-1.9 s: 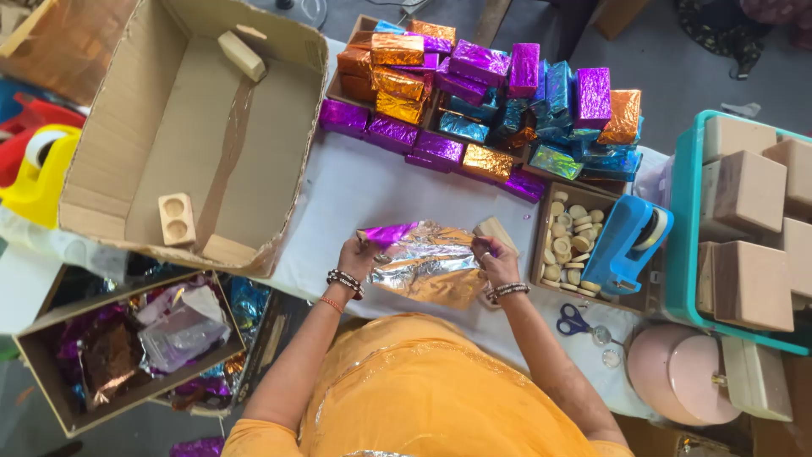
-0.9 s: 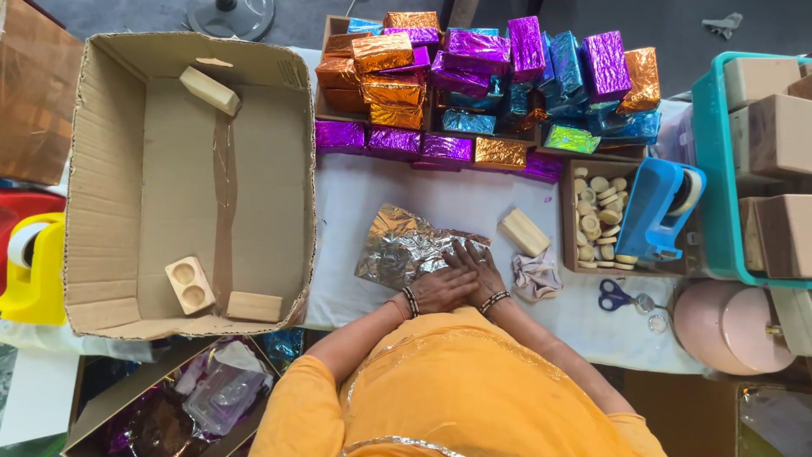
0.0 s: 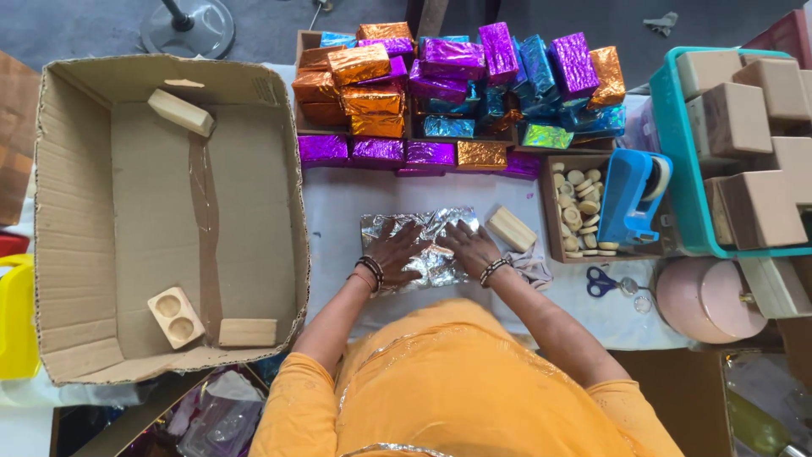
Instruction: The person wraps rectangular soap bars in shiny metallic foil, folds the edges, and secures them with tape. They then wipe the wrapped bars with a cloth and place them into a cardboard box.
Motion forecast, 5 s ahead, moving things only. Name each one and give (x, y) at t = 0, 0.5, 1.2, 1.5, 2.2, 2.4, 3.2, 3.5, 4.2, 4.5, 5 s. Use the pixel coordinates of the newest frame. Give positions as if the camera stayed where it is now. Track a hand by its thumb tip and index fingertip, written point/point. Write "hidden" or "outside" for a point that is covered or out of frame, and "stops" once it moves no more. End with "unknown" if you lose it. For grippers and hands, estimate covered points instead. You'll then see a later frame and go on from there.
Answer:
purple and silver foil sheet: (420, 245) (419, 225) (432, 218) (435, 221) (426, 217) (426, 220) (444, 233) (447, 232) (446, 230) (448, 226) (449, 222)
pale rectangular bar: (511, 228) (511, 228) (511, 228) (511, 228) (505, 221) (500, 219) (444, 238) (456, 247) (458, 243) (460, 243) (451, 237)
left hand: (417, 276)/(428, 240) (430, 257)/(416, 222) (403, 255)/(399, 221) (422, 272)/(429, 244) (426, 269)/(427, 241) (434, 269)/(431, 240) (427, 278)/(430, 259) (442, 262)/(458, 231) (443, 265)/(460, 231) (443, 266)/(458, 230) (448, 264)/(451, 232)
right hand: (457, 259)/(440, 238) (491, 238)/(501, 205) (446, 254)/(436, 231) (459, 250)/(450, 226) (504, 242)/(514, 208) (496, 237)/(512, 204) (450, 253)/(458, 221) (480, 251)/(492, 242) (468, 263)/(471, 263) (460, 252)/(462, 250) (454, 259)/(447, 239)

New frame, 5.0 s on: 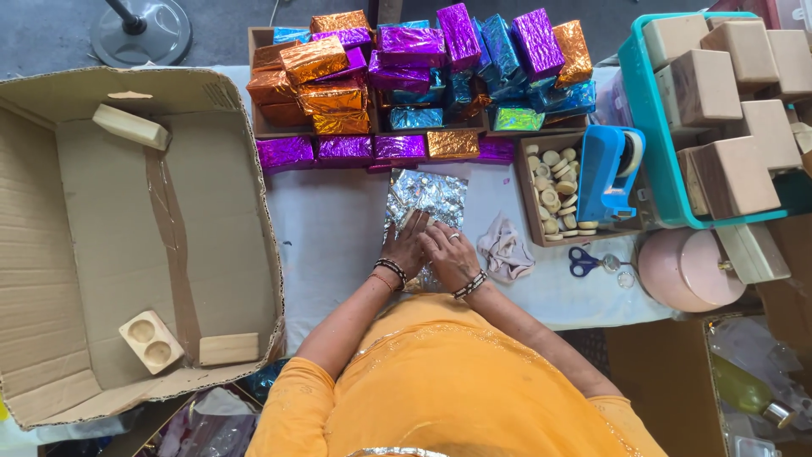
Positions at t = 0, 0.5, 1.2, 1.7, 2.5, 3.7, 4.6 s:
pale rectangular bar: (429, 228) (424, 226) (425, 225) (419, 241) stops
left hand: (429, 255)/(430, 222) (417, 264)/(414, 218) (412, 259)/(402, 223) (420, 275)/(412, 239) (403, 267)/(401, 262) (386, 255)/(387, 249) (412, 264)/(419, 250)
right hand: (433, 251)/(424, 232) (436, 251)/(433, 224) (437, 249)/(439, 220) (435, 256)/(425, 230) (438, 260)/(423, 234) (435, 255)/(431, 235) (448, 245)/(443, 232)

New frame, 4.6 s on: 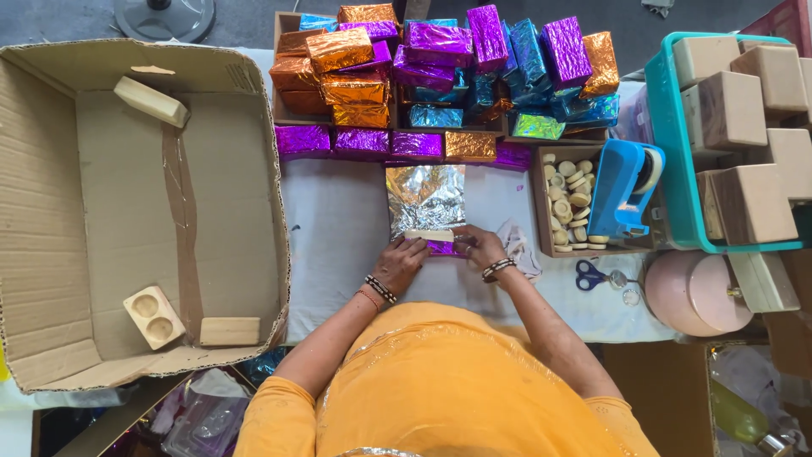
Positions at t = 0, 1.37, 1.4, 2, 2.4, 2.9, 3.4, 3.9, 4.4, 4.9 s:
left hand: (420, 262)/(428, 248) (403, 267)/(405, 264) (404, 266)/(406, 263) (402, 245)/(400, 236) (438, 265)/(443, 253) (431, 251)/(438, 233) (430, 255)/(427, 248) (424, 246)/(426, 243) (426, 261)/(433, 250) (422, 257)/(433, 247)
right hand: (457, 246)/(453, 232) (437, 261)/(428, 227) (437, 261)/(429, 227) (446, 249)/(440, 231) (448, 245)/(440, 230) (449, 246)/(450, 225) (446, 255)/(440, 229) (446, 250)/(438, 230) (447, 249)/(445, 232) (451, 250)/(447, 235)

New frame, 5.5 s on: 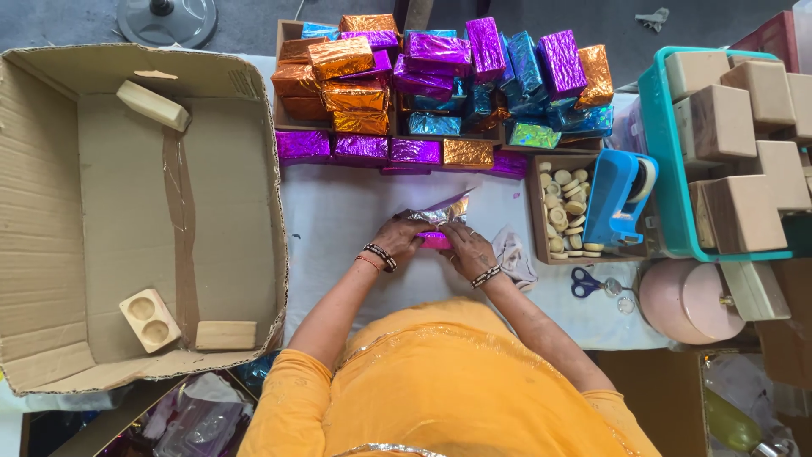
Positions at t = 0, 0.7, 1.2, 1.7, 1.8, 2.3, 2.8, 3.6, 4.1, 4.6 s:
purple and silver foil sheet: (436, 225) (429, 208) (429, 208) (430, 208) (431, 208) (431, 212) (431, 227) stops
left hand: (421, 238)/(435, 228) (393, 212)/(392, 205) (407, 233)/(388, 206) (401, 216)/(401, 202) (431, 236)/(427, 213) (420, 243)/(419, 222) (418, 241)/(415, 230) (420, 235)/(423, 214) (421, 259)/(422, 225) (422, 248)/(420, 224)
right hand: (440, 253)/(442, 224) (443, 241)/(441, 219) (443, 240)/(442, 219) (443, 240)/(442, 219) (443, 241)/(441, 219) (446, 245)/(444, 221) (444, 243)/(447, 229) (448, 241)/(453, 234) (446, 246)/(460, 221) (445, 251)/(443, 229)

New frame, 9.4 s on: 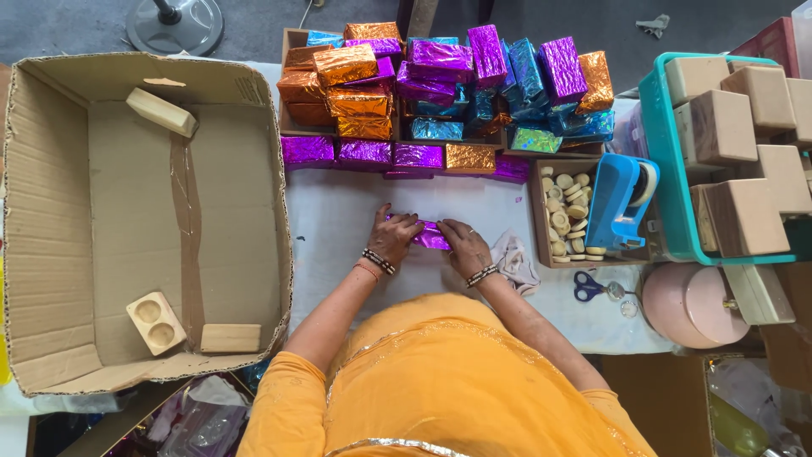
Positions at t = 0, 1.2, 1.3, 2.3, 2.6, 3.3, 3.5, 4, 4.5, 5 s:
crumpled pale pink cloth: (515, 260) (515, 260) (515, 260) (515, 260) (527, 258) (533, 264) (531, 268) stops
left hand: (411, 230)/(421, 225) (410, 230)/(412, 228) (409, 232)/(411, 229) (420, 241)/(426, 231) (422, 241)/(425, 230) (427, 245)/(430, 232) (426, 248)/(427, 234) (419, 248)/(424, 234) (417, 242)/(422, 231) (413, 241)/(419, 231)
right hand: (447, 251)/(439, 224) (441, 246)/(438, 228) (438, 245)/(439, 228) (454, 260)/(447, 236) (493, 271)/(490, 255) (500, 273)/(498, 257) (530, 264)/(527, 251) (641, 226)/(643, 226) (631, 218)/(629, 222) (620, 240)/(617, 245)

